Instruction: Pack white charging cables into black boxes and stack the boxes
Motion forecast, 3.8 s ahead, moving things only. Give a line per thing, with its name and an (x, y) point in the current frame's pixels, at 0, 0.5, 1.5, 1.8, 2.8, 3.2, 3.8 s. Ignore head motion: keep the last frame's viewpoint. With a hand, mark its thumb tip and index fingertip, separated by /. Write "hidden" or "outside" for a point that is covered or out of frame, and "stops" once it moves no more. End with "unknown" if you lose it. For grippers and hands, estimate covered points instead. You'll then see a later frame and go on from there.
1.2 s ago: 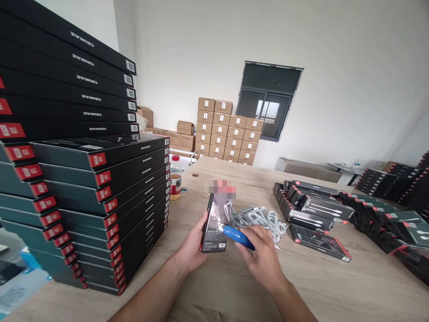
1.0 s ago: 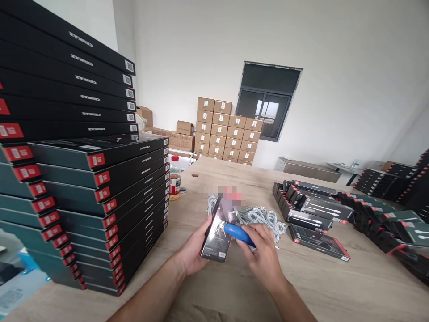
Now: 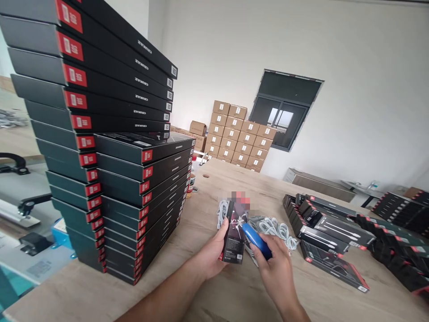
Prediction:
blue utility knife: (256, 240) (255, 237) (251, 240) (249, 239) (255, 245) (293, 235) (333, 306)
black cable box with red top: (236, 229) (227, 216) (231, 225) (232, 225) (237, 246) (254, 277) (243, 265)
left hand: (226, 217)/(244, 230) (226, 215)/(233, 211) (234, 241)/(239, 231) (235, 238)/(241, 227) (248, 243)/(250, 240) (262, 284)/(262, 283) (234, 225)/(252, 264)
right hand: (253, 242)/(256, 236) (253, 242)/(251, 238) (245, 244)/(245, 253) (245, 245)/(246, 253) (250, 250)/(253, 258) (286, 228)/(286, 235) (319, 279)/(327, 289)

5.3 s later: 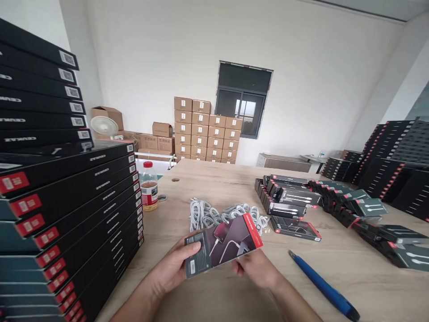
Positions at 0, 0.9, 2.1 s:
black cable box with red top: (223, 244) (221, 267) (196, 266)
left hand: (203, 244)/(210, 232) (211, 238)/(210, 243) (208, 236)/(213, 236)
right hand: (231, 250)/(236, 271) (243, 225)/(235, 228) (261, 218)/(254, 227)

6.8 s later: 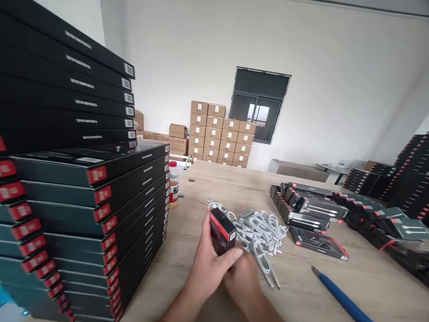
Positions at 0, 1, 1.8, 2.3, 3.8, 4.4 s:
black cable box with red top: (223, 234) (216, 248) (215, 255) (215, 256) (199, 257) (198, 264)
coiled white charging cable: hidden hidden hidden hidden (247, 248) (287, 227)
left hand: (235, 243)/(212, 210) (229, 260)/(247, 235) (234, 270)/(254, 252) (238, 274)/(255, 249) (225, 255)/(235, 230) (228, 264)/(235, 235)

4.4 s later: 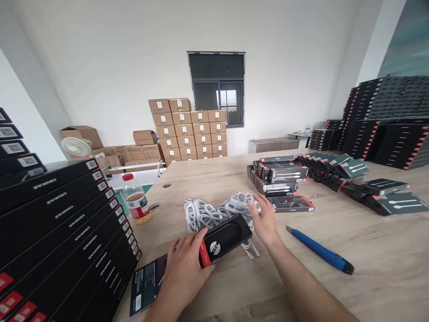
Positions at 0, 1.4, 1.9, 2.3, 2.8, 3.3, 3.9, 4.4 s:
black cable box with red top: (172, 273) (195, 257) (190, 255) (200, 248) (210, 257) (211, 263) (213, 265) (215, 264)
left hand: (205, 260)/(208, 229) (193, 264)/(203, 233) (193, 249)/(187, 227) (195, 243)/(181, 226) (194, 247)/(194, 240) (192, 253)/(199, 243) (198, 255)/(205, 246) (202, 255)/(207, 245)
right hand: (250, 200)/(249, 198) (209, 254)/(205, 270) (210, 247)/(206, 255) (213, 243)/(223, 226) (222, 238)/(217, 231) (223, 239)/(216, 238) (230, 242)/(221, 244) (230, 246)/(221, 243)

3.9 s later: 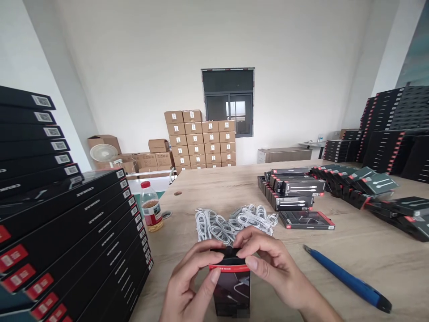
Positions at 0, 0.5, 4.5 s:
blue utility knife: (347, 278) (347, 278) (314, 256)
black cable box with red top: (306, 220) (306, 220) (211, 253)
left hand: (214, 270)/(222, 261) (218, 270)/(222, 260) (192, 237)/(214, 244)
right hand: (249, 259)/(239, 261) (249, 263)/(239, 259) (309, 256)/(321, 262)

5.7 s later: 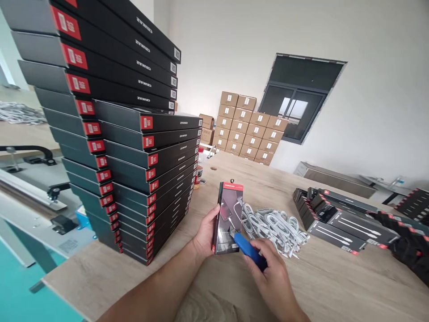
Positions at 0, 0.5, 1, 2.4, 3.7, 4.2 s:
blue utility knife: (250, 251) (250, 251) (249, 250) (278, 233) (252, 244) (252, 243)
black cable box with red top: (229, 218) (229, 218) (229, 219) (239, 230) (234, 212) (234, 213)
left hand: (221, 204)/(237, 210) (222, 205)/(237, 210) (224, 205)/(238, 214) (236, 212)/(247, 227) (241, 227)/(241, 214) (243, 226)/(241, 215)
right hand: (248, 254)/(248, 245) (248, 254)/(248, 246) (249, 253)/(249, 246) (275, 238)/(279, 234) (249, 249)/(250, 247) (249, 248)/(251, 249)

